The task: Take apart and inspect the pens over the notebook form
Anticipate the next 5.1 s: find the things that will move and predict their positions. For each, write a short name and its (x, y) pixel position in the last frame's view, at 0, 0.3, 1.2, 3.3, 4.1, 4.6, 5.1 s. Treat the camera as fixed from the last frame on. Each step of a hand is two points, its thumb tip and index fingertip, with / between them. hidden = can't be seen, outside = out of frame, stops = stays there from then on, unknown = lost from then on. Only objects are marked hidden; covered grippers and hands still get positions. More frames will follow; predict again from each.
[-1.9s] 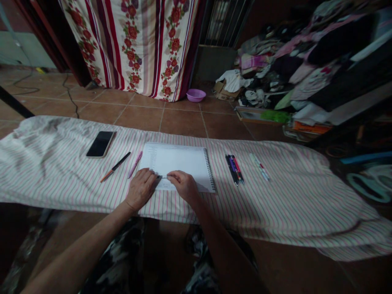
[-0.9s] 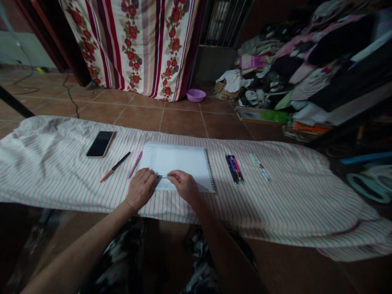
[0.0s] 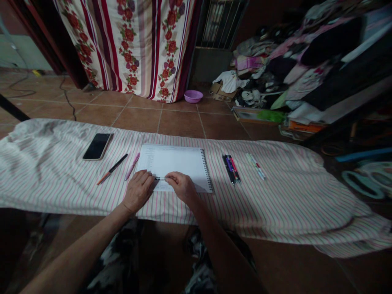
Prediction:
black and white pen: (160, 179) (161, 178) (160, 179) (167, 172) (163, 174) stops

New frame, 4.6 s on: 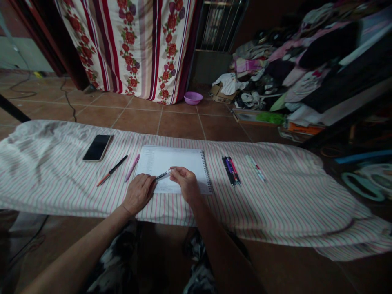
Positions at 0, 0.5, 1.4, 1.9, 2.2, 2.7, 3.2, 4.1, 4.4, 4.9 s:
black and white pen: (163, 176) (162, 176) (170, 177) stops
left hand: (156, 184)/(157, 180) (155, 184)/(156, 180) (161, 191)/(165, 179) (164, 196)/(171, 183) (166, 201)/(172, 184) (166, 200)/(173, 187) (166, 200)/(172, 188) (168, 204)/(173, 189) (167, 203)/(173, 189) (165, 202)/(173, 192)
right hand: (172, 170)/(171, 169) (171, 170)/(172, 172) (181, 163)/(181, 165) (179, 163)/(177, 163) (178, 162)/(175, 163) (175, 162)/(172, 164) stops

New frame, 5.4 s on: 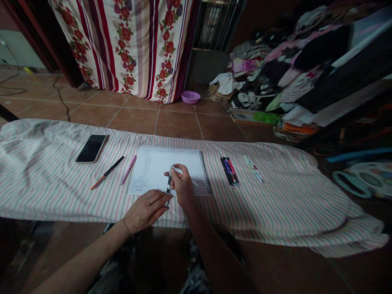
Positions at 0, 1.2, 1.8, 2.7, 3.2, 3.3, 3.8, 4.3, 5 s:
black and white pen: (169, 184) (186, 173) (191, 172) (186, 174) (211, 174) (218, 173) (278, 164) (265, 163) (258, 167)
left hand: (166, 209)/(173, 197) (159, 199)/(165, 193) stops
right hand: (171, 169)/(173, 168) (176, 173)/(173, 179) (180, 172)/(176, 178) (178, 176)/(175, 183) (197, 171)/(191, 178) (200, 172)/(197, 175) (266, 170)/(265, 173) (263, 170)/(265, 170) (259, 167)/(257, 166)

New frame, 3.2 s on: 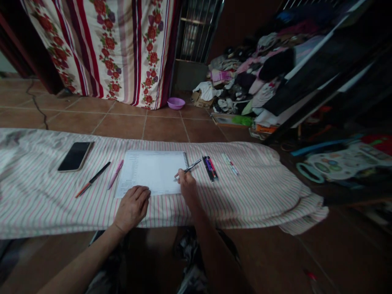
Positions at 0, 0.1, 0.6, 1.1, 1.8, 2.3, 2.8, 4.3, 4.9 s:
black and white pen: (189, 168) (194, 167) (243, 157) (236, 158) (230, 161) stops
pen with orange grip: (86, 186) (86, 186) (86, 186) (86, 186) (86, 186) (86, 186) (86, 186) (115, 175) (141, 179)
black pen barrel: (101, 171) (101, 171) (101, 171) (101, 171) (101, 171) (101, 171) (101, 171) (129, 164) (153, 173)
left hand: (148, 198)/(152, 193) (148, 198)/(153, 193) (148, 198)/(152, 193) (148, 198)/(153, 193) (148, 198)/(152, 193) (148, 198)/(152, 195) (145, 196)/(152, 192) (119, 175)/(120, 169) (147, 180)/(148, 175)
right hand: (181, 169)/(177, 177) (184, 169)/(182, 173) (240, 165)/(239, 167) (238, 165)/(240, 166) (234, 163)/(233, 162) (161, 166)/(159, 162) (151, 172)/(149, 170) unknown

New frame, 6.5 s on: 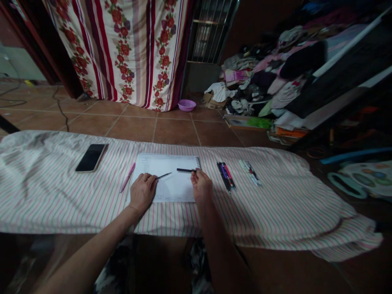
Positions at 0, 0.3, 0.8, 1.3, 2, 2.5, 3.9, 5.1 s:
black pen barrel: (186, 171) (182, 172) (176, 176) (176, 174) (179, 174) (182, 171) (183, 173) (186, 173)
right hand: (196, 168)/(196, 169) (193, 168)/(192, 168) (180, 172)/(176, 167) (181, 172)/(176, 166) (183, 171)/(179, 166) (190, 167)/(187, 165) (183, 175)/(180, 170) (156, 173)/(158, 174)

